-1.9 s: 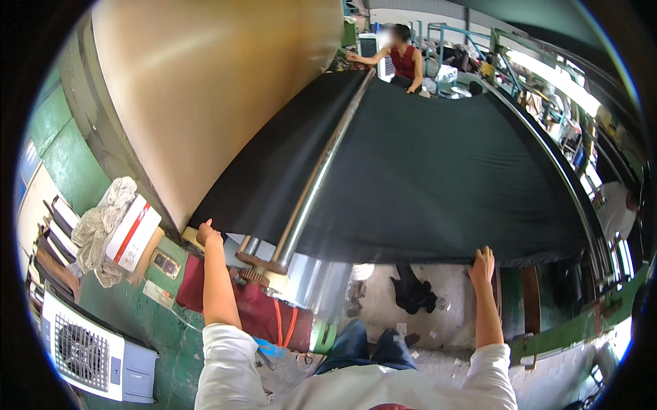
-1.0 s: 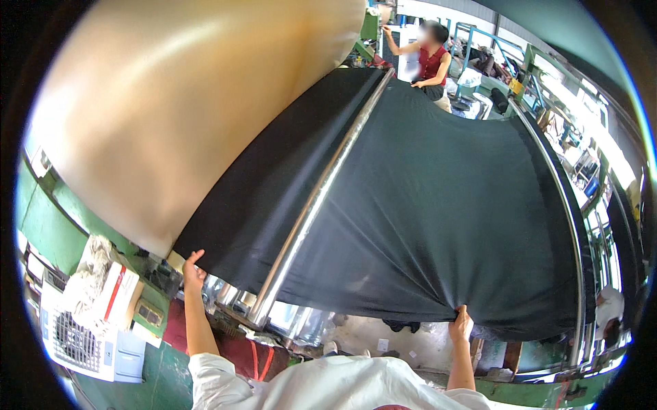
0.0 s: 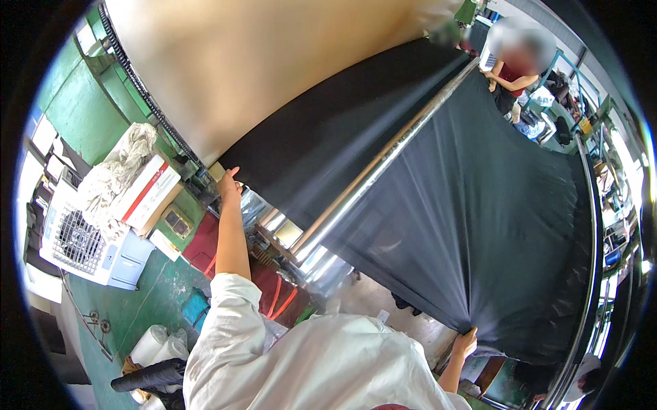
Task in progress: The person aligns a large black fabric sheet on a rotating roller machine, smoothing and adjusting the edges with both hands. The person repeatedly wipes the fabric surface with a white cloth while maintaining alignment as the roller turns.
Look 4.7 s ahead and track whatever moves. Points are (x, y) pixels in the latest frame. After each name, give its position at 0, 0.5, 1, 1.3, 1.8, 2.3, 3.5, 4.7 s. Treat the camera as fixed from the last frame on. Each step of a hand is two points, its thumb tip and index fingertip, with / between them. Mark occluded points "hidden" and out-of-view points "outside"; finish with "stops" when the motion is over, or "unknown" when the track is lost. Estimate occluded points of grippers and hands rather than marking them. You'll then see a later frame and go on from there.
large black fabric sheet: (421, 195) (416, 198) (404, 184) (407, 182) (406, 181) (389, 180) (378, 171) (378, 166)
left hand: (227, 169)/(236, 167) (241, 166)/(242, 163) (234, 164)/(242, 162) (238, 163)/(247, 163) (232, 161)/(242, 161) (237, 167)/(243, 165) (241, 165)/(248, 165) (228, 168)/(234, 164)
right hand: (467, 333)/(470, 330) (468, 333)/(472, 330) (459, 322)/(467, 318) (453, 326)/(459, 320) (452, 320)/(456, 315) (430, 330)/(434, 320) (427, 317)/(432, 310) (413, 315)/(418, 306)

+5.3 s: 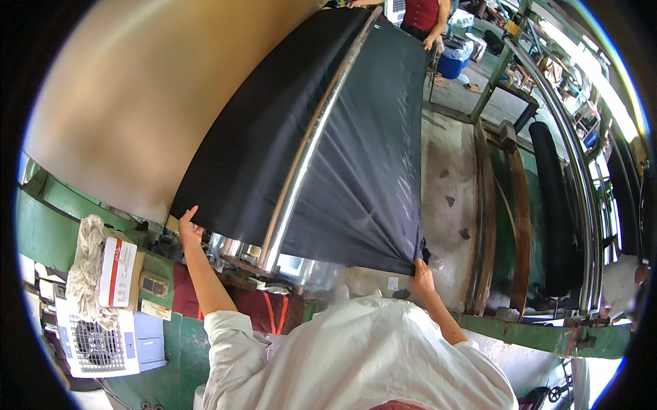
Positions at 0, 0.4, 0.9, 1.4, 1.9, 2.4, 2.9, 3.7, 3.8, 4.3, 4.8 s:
large black fabric sheet: (313, 149) (310, 150) (314, 148) (318, 155) (308, 164) (299, 164) (304, 152) (281, 139) (270, 144) (258, 134) (258, 140)
left hand: (187, 209)/(196, 205) (185, 211)/(193, 206) (188, 211)/(195, 204) (187, 209)/(195, 205) (177, 220)/(180, 217) (177, 222)/(185, 217) (192, 216)/(196, 227) (199, 223)/(202, 233) (193, 228)/(196, 238) (180, 229)/(187, 237) (177, 236)/(184, 245)
right hand: (414, 275)/(415, 264) (408, 280)/(407, 270) (408, 281)/(409, 273) (407, 280)/(404, 272) (405, 288)/(404, 282) (374, 294)/(372, 292) (351, 289)/(346, 288) (310, 262)/(312, 259) (312, 235)/(313, 229) (242, 201)/(245, 178) (233, 243)/(227, 222)

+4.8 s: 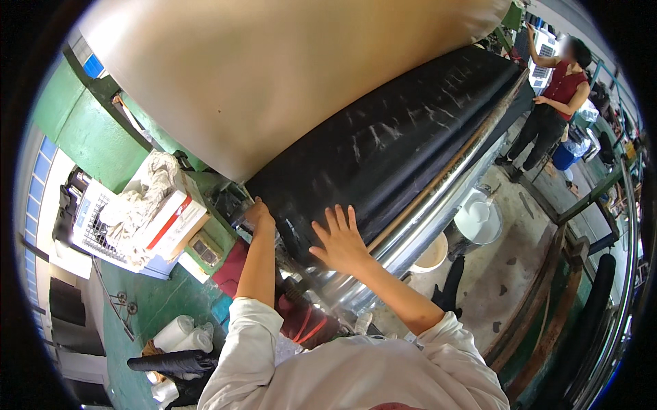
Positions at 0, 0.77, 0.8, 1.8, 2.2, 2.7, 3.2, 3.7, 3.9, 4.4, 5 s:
large black fabric sheet: (380, 154) (386, 153) (385, 152) (375, 152) (370, 157) (377, 152) (375, 142) (361, 125) (363, 130) (365, 126) (358, 124)
left hand: (252, 196)/(254, 206) (279, 209)/(272, 215) (278, 209)/(272, 214) (278, 193)/(280, 207) (261, 197)/(262, 209) (284, 209)/(280, 216) (266, 201)/(267, 208) (269, 209)/(264, 219) (268, 215)/(268, 225) (262, 228)/(257, 211) (268, 227)/(269, 228)
right hand: (310, 248)/(314, 223) (360, 189)/(375, 171) (359, 191)/(375, 174) (325, 231)/(344, 203) (311, 241)/(328, 212) (302, 246)/(321, 211) (398, 186)/(396, 186) (383, 135)/(373, 142) (409, 124)/(405, 135) (420, 122)/(424, 129) (403, 132)/(409, 135)

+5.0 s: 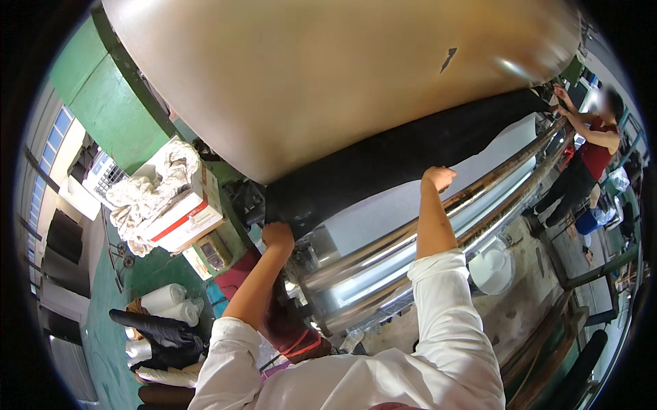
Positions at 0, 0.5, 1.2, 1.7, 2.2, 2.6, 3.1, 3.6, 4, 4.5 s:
large black fabric sheet: (400, 154) (387, 154) (384, 148) (400, 153) (560, 282) stops
large black fabric sheet: hidden hidden hidden hidden hidden outside outside outside outside (529, 394)
left hand: (280, 234)/(281, 235) (279, 221)/(278, 220) (272, 208)/(272, 211) (268, 204)/(268, 205) (310, 206)/(297, 209) (388, 244)/(368, 234) (459, 386)/(463, 375) outside (425, 381)/(440, 364) (389, 350)/(377, 353)
right hand: (441, 168)/(447, 173) (428, 164)/(433, 167) (410, 156)/(411, 159) (472, 229)/(474, 220) outside unknown

